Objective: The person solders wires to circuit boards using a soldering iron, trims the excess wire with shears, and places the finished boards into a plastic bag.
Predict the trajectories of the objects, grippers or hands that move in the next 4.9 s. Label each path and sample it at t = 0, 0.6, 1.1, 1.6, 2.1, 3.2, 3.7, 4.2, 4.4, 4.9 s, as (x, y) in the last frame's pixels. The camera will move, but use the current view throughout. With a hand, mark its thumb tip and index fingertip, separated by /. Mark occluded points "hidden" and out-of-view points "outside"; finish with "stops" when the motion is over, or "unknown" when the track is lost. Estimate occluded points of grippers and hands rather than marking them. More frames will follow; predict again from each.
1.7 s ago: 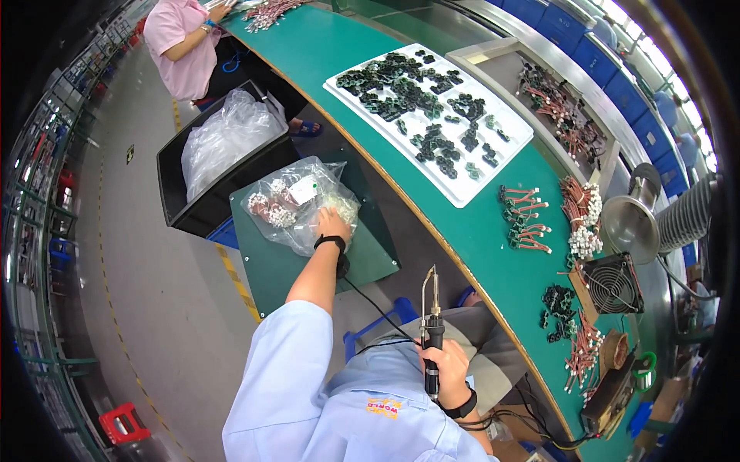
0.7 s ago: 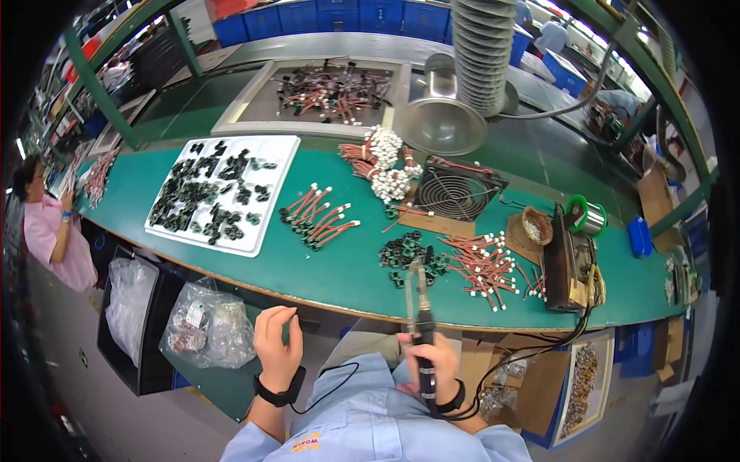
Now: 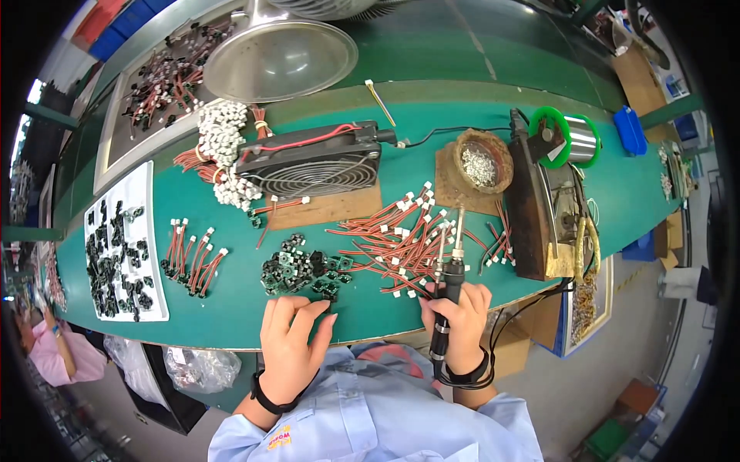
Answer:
black soldering iron: (452, 281) (439, 313) (378, 325) (393, 305) (361, 306) (347, 325) (344, 324) (342, 324) (338, 322) (331, 322)
small green circuit board: hidden (293, 307) (293, 307) (293, 303) (305, 364) (301, 370) stops
red-black wire with white connector: (419, 290) (391, 337) (352, 352) (357, 340) (325, 359) (313, 371) stops
left hand: (327, 320)/(323, 305) (371, 343)/(371, 334) (343, 360)/(342, 356) (292, 310)/(279, 304) (303, 361)/(308, 342) (293, 363)/(306, 344) (290, 365)/(305, 345) (290, 365)/(302, 346) (291, 364)/(301, 346) (295, 369)/(302, 350)
right hand: (429, 300)/(436, 298) (410, 347)/(421, 344) (362, 363)/(362, 357) (368, 338)/(383, 342) (337, 357)/(358, 350) (312, 369)/(333, 376) (310, 370)/(331, 374) (309, 368)/(332, 373) (310, 370)/(332, 372) (317, 368)/(325, 365)

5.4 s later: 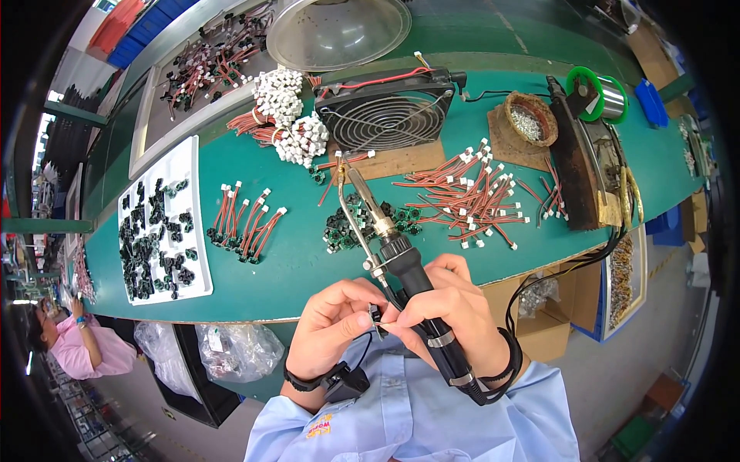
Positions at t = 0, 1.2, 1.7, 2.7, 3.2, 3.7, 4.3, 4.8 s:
black soldering iron: (405, 263) (407, 266) (430, 256) (433, 336) (433, 335) (434, 335) (436, 339) (558, 243)
small green circuit board: (377, 319) (384, 327) (378, 320) (349, 281) (351, 280) (350, 282) (348, 284) (346, 294)
red-black wire with white connector: (385, 323) (394, 320) (398, 309) (377, 251) (377, 249) (376, 249) (374, 248) (388, 270)
left hand: (366, 318)/(378, 303) (373, 330)/(378, 311) (372, 323)/(366, 310) (351, 282)/(337, 281) (353, 285)/(338, 282) unknown
right hand: (397, 323)/(402, 314) (404, 319)/(409, 311) (407, 314)/(416, 300) (432, 368)/(439, 343) (433, 367)/(439, 342) (435, 363)/(434, 347) (435, 368)/(435, 352) (537, 247)/(562, 224)

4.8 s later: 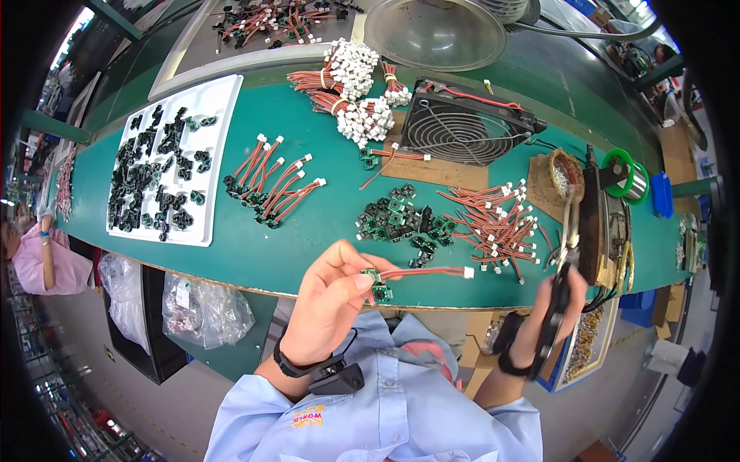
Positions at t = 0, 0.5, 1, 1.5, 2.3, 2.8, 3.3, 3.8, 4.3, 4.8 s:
black soldering iron: (561, 286) (559, 294) (528, 269) (509, 251) (463, 312) (471, 285) (468, 287) (466, 280) stops
small green circuit board: (376, 285) (378, 308) (335, 286) (365, 288) (391, 303) (408, 312) (415, 328) (409, 323) (402, 318) (405, 311)
red-black wire with white connector: (425, 271) (433, 303) (378, 263) (401, 263) (418, 344) hidden hidden hidden hidden hidden
red-black wire with white connector: hidden hidden hidden (488, 254) (434, 311) (429, 307) (426, 319) stops
left hand: (367, 278)/(359, 272) (368, 297)/(366, 285) (329, 285)/(318, 276) (361, 290)/(348, 276) (424, 317)/(424, 316) (404, 322)/(424, 312) (404, 323)/(412, 316) (402, 314)/(410, 308) (409, 320)/(413, 311) (404, 313)/(411, 309)
right hand: (542, 285)/(568, 271) (543, 295)/(570, 278) (504, 277)/(514, 278) (488, 271)/(492, 261) (437, 335)/(439, 331) (436, 330)/(457, 309) (434, 334)/(454, 313) (435, 324)/(454, 303) (435, 324)/(453, 298) (430, 317)/(459, 303)

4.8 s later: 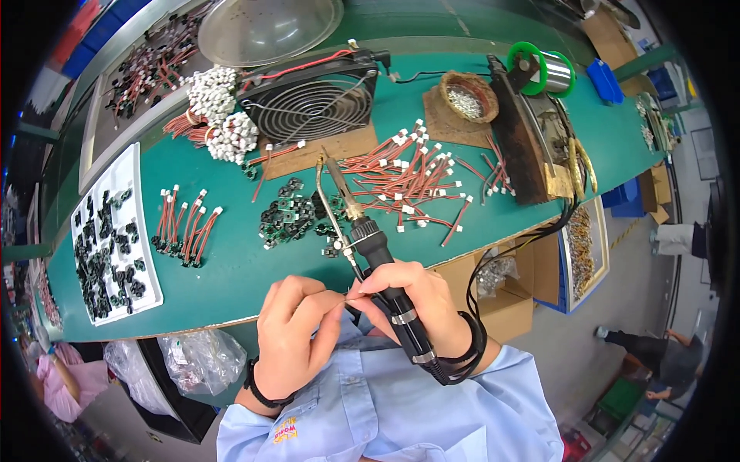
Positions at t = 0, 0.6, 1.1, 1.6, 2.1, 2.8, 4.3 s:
black soldering iron: (373, 248) (392, 247) (383, 252) (377, 253) (374, 254) (375, 252) (366, 259)
red-black wire with white connector: hidden (352, 279) (357, 282) (356, 284) (354, 287) (354, 288) (374, 269)
red-black wire with white connector: (348, 300) (355, 310) (353, 313) (353, 315) stops
left hand: (330, 306)/(332, 301) (315, 296)/(319, 267) (310, 295)/(335, 278) (311, 295)/(336, 278) (309, 298)/(335, 278) (310, 300)/(331, 278) (315, 306)/(333, 281)
right hand: (356, 302)/(369, 281) (366, 310)/(390, 280) (349, 318)/(371, 291) (348, 319)/(371, 296) (349, 318)/(366, 294) (345, 322)/(374, 294) (347, 322)/(366, 299)

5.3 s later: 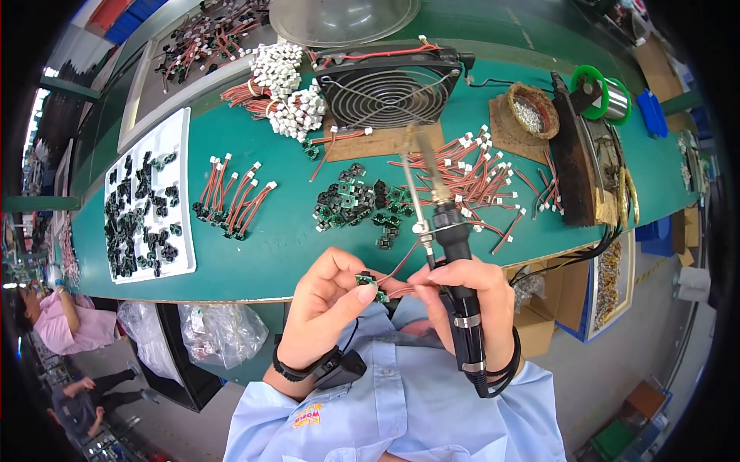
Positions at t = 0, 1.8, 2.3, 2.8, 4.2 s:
black soldering iron: (453, 243) (431, 323) (432, 325) (431, 330) (507, 323)
small green circuit board: (371, 288) (329, 257) (329, 259) (327, 262) (322, 261)
red-black wire with white connector: (404, 261) (311, 226) (312, 227) (308, 228) (327, 227)
red-black wire with white connector: (404, 291) (371, 230) (372, 229) (371, 228) (385, 255)
left hand: (369, 286)/(365, 278) (335, 261)/(324, 260) (343, 265)/(324, 262) (336, 268)/(321, 263) (322, 262)/(323, 256)
right hand: (414, 299)/(436, 269) (427, 356)/(432, 338) (425, 357)/(430, 342) (423, 357)/(427, 346) (487, 361)/(517, 333)

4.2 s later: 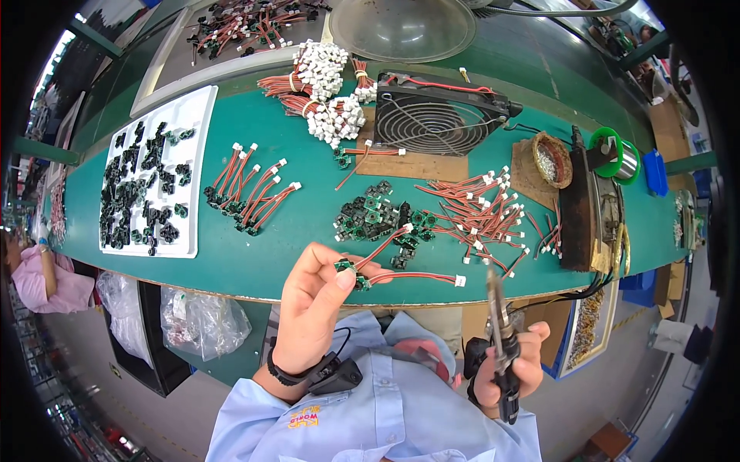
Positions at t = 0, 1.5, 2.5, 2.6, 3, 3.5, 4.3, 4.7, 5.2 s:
black soldering iron: (505, 350) (514, 270) (510, 261) (512, 259) (515, 254) (468, 272) (444, 275) (448, 275) (455, 274)
small green circuit board: (351, 274) (245, 234) stops
red-black wire with white connector: (383, 245) hidden hidden hidden hidden (274, 217) stops
red-black wire with white connector: (416, 276) (283, 230) stops
small green circuit board: hidden (321, 233) (321, 233) (318, 236) (313, 240) (400, 320) (388, 341) (390, 345) (384, 334)
red-black wire with white connector: hidden (489, 257) (473, 274) (472, 273) (478, 262) (415, 316) (403, 335) (405, 339) (401, 326)
left hand: (349, 274)/(347, 267) outside (300, 264)/(309, 239) (304, 256)/(314, 231) (306, 252)/(312, 233) (390, 324)/(400, 298) (374, 337)/(390, 321) (375, 340)/(389, 324) (382, 331)/(388, 319)
right hand: (483, 383)/(514, 359) (505, 290)/(505, 282) (466, 280)/(499, 278) (464, 277)/(495, 277) (470, 274)/(504, 271) (423, 321)/(460, 302) (406, 343)/(441, 300) (408, 343)/(446, 305) (412, 331)/(451, 302)

